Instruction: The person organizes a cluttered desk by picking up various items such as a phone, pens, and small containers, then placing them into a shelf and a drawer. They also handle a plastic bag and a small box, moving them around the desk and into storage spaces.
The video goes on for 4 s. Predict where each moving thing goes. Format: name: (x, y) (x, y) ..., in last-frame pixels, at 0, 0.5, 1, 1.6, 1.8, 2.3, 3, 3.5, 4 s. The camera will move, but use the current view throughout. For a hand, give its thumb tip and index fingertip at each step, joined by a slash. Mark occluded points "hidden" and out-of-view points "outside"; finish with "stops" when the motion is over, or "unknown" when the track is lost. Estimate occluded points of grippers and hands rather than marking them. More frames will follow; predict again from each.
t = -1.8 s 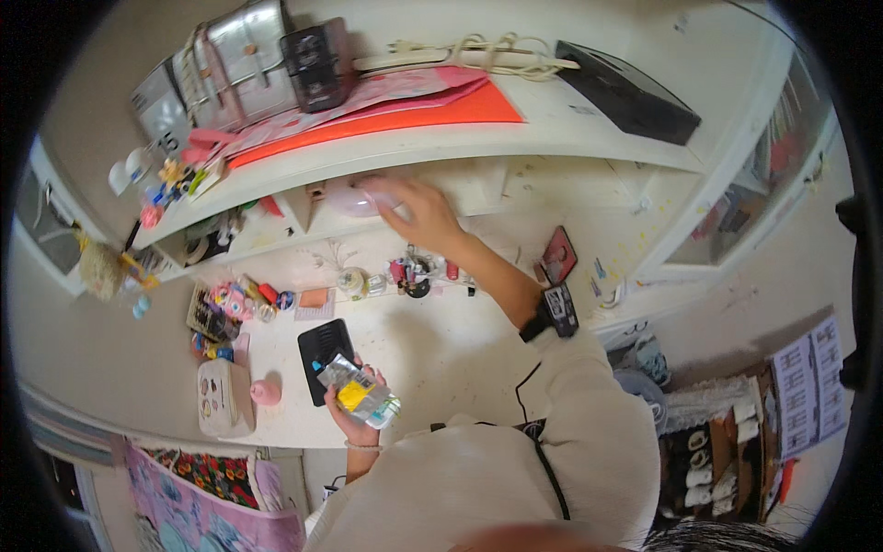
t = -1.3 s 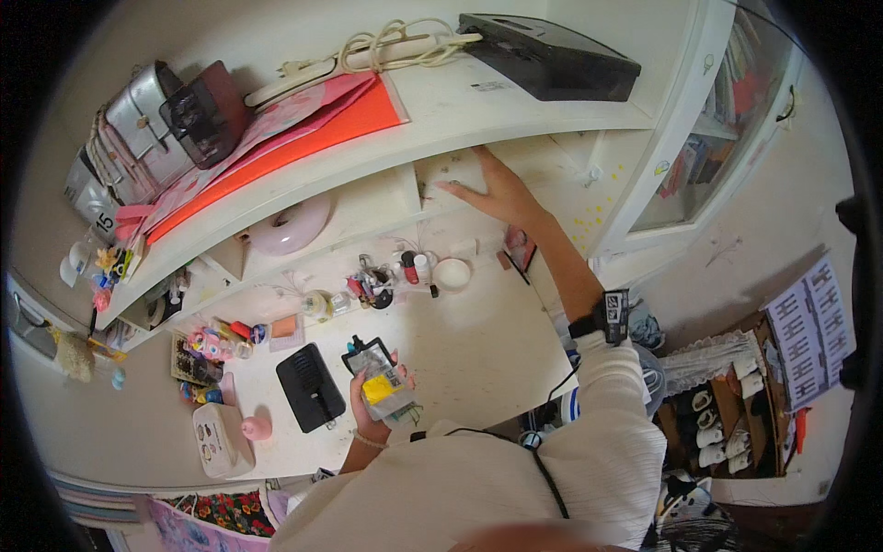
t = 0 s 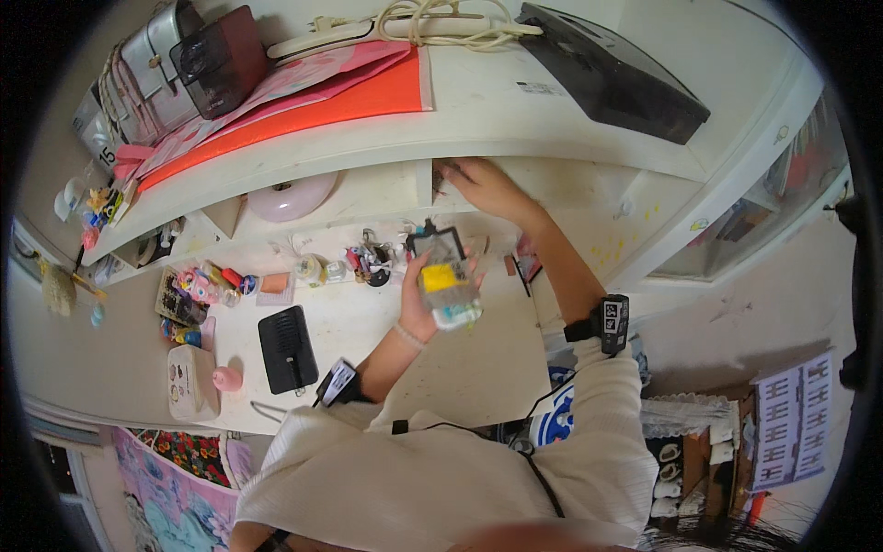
bunch of silver and yellow pouches and packets: (446, 277) (465, 241) (442, 253) (432, 254) (428, 255) (427, 249) (414, 270) (410, 283) (351, 309)
left hand: (424, 256)/(456, 246) (437, 227)/(455, 208) (419, 243)/(438, 219) (410, 245)/(424, 223) (407, 244)/(425, 223) (403, 233)/(418, 214) (400, 252)/(410, 238) (392, 274)/(410, 245) (333, 308)/(352, 272)
right hand: (447, 170)/(439, 155) (449, 185)/(445, 175) (425, 215)/(442, 168) (404, 211)/(423, 184) (399, 208)/(417, 188) (401, 213)/(409, 196) (409, 257)/(403, 235) (429, 242)/(423, 229) (444, 141)/(453, 114)

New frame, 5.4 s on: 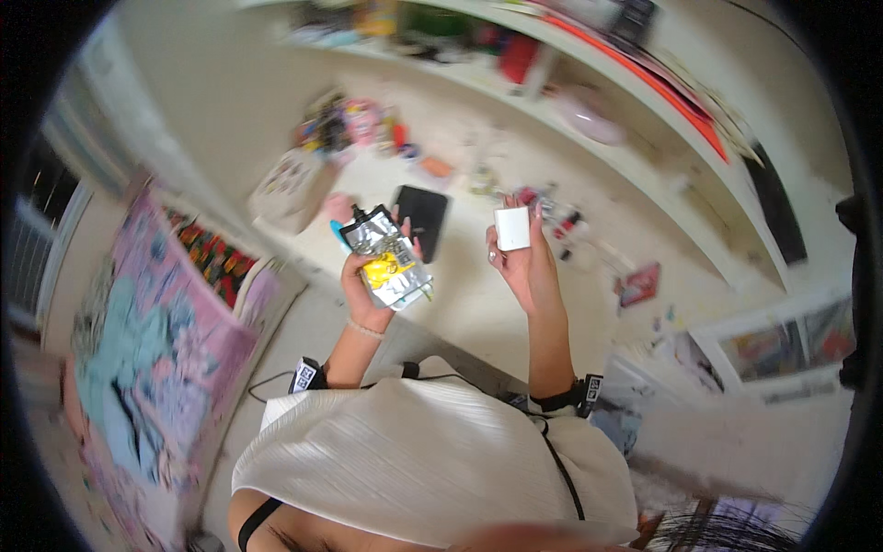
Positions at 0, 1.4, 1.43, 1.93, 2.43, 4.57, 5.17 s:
bunch of silver and yellow pouches and packets: (385, 259) (153, 519) (153, 518) (143, 514) (151, 489) hidden hidden
small white charger block: (512, 228) (98, 435) (99, 441) hidden hidden (384, 538) (278, 416)
left hand: (366, 260)/(387, 217) (156, 524)/(148, 519) (155, 524)/(147, 519) (144, 519)/(139, 512) (146, 489)/(154, 489) (307, 514)/(326, 516) (257, 420)/(272, 403)
right hand: (542, 215)/(503, 199) (92, 431)/(95, 431) (93, 440)/(97, 440) (102, 457)/(108, 460) (98, 438)/(103, 443) (381, 545)/(385, 527) (287, 415)/(272, 396)

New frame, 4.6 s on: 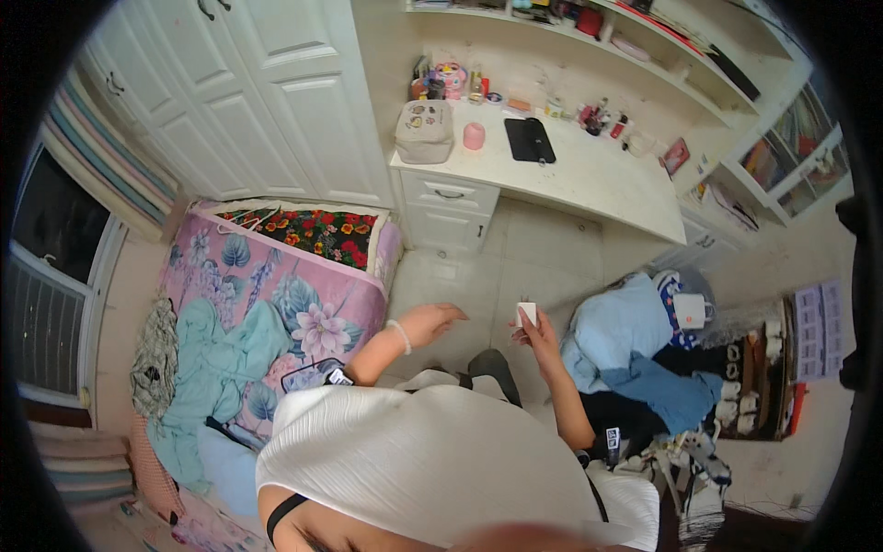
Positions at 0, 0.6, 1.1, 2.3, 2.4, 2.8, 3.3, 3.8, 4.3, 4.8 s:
small white charger block: (526, 315) (401, 244) (328, 482) hidden hidden hidden hidden hidden hidden hidden
small round pink container: (473, 135) (473, 135) (473, 135) (473, 135) (473, 135) (473, 135) (455, 134) (447, 133) (439, 132) (439, 132)
left hand: (447, 333)/(466, 321) (385, 243)/(393, 236) (320, 507)/(320, 493) (488, 260)/(486, 269) (505, 239)/(505, 250) (477, 158)/(463, 138) (460, 148)/(452, 130) (463, 124)/(457, 108) outside outside
right hand: (526, 318)/(521, 307) (408, 240)/(390, 238) (375, 298)/(363, 304) (578, 237)/(572, 244) (605, 233)/(597, 239) (605, 218)/(596, 224) (603, 204)/(593, 209) (658, 149)/(655, 147) (646, 92)/(646, 84) (610, 123)/(610, 117)

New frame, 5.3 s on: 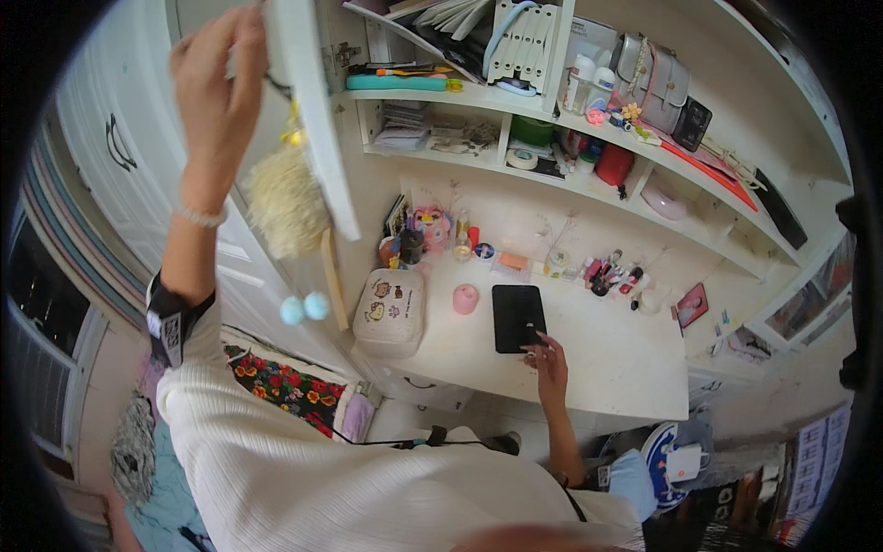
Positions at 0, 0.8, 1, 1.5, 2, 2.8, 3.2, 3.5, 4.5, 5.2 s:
white cabinet door with glass pane: (306, 97) (220, 102) (208, 108) stops
yellow spout pouch: (403, 72) (403, 72) (381, 77) (374, 67) (411, 116) (596, 332) (594, 307) (555, 311) (555, 292) (555, 292)
bunch of grey and purple spout pouches: (393, 66) (393, 66) (368, 71) (355, 68) (399, 76) (416, 325) (463, 332) (438, 350) (459, 265) (477, 195)
left hand: (267, 30)/(264, 3) (137, 158)/(133, 147) (129, 191)/(108, 169) (238, 306)/(243, 294) (330, 215)/(314, 181) (410, 307)/(416, 307) (456, 319)/(457, 317) (425, 339)/(425, 339) (448, 260)/(452, 258) (435, 181)/(467, 167)
right hand: (539, 352)/(541, 335) (409, 78)/(406, 53) (375, 88)/(377, 55) (389, 74)/(381, 63) (422, 97)/(417, 90) (604, 325)/(602, 326) (593, 303)/(593, 304) (552, 303)/(559, 305) (454, 276)/(453, 270) (481, 227)/(474, 216)

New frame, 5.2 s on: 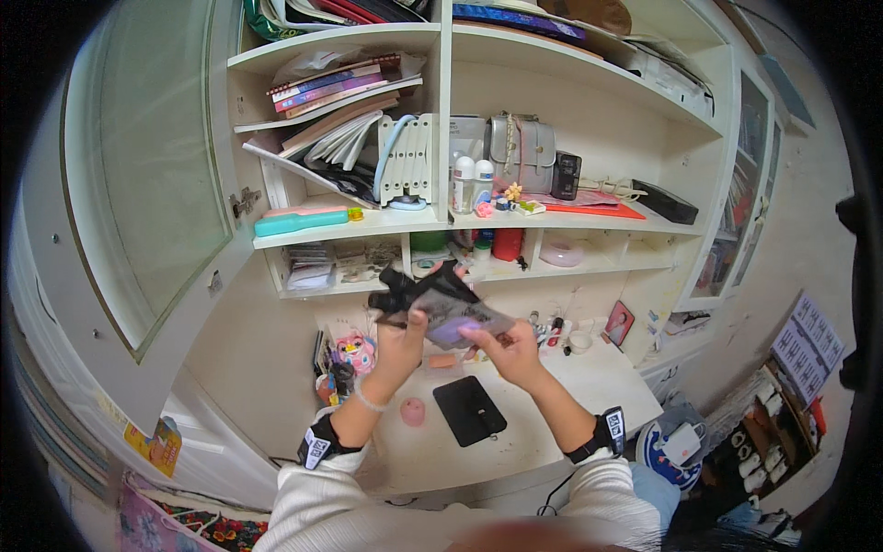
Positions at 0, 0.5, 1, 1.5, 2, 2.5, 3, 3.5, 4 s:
bunch of grey and purple spout pouches: (447, 309) (475, 301) (626, 213) (585, 196) hidden hidden hidden hidden hidden
pair of teal and pink long cases: (304, 219) (304, 219) (304, 219) (304, 219) (311, 220) (302, 220) (318, 265) (459, 422) (482, 482)
left hand: (422, 309)/(436, 286) (449, 269)/(454, 260) (479, 317)/(481, 292) (417, 371)/(419, 361) (308, 220)/(296, 203) (338, 226)/(327, 208) (345, 263)/(353, 248) (471, 429)/(489, 425) (485, 500)/(487, 470)
right hand: (468, 337)/(456, 329) (488, 327)/(471, 316) (638, 211)/(630, 214) (593, 191)/(610, 193) (595, 222)/(599, 209) (569, 302)/(562, 296) (539, 321)/(533, 315) (473, 414)/(455, 424) (484, 477)/(473, 488)

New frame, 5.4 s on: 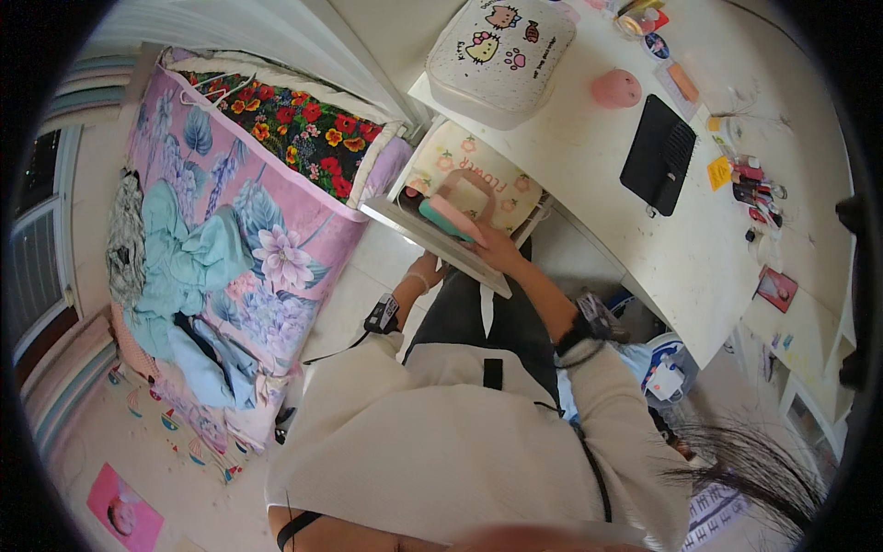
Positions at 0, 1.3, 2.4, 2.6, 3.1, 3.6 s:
pair of teal and pink long cases: (451, 219) (471, 185) hidden hidden hidden hidden
white desk drawer: (436, 246) (454, 207) hidden hidden hidden hidden
left hand: (447, 266)/(439, 245) (472, 198)/(457, 199) (493, 157)/(483, 159) (462, 166)/(453, 148) (405, 167)/(416, 155) (407, 158)/(425, 135)
right hand: (469, 244)/(468, 225) (595, 298)/(610, 281) unknown

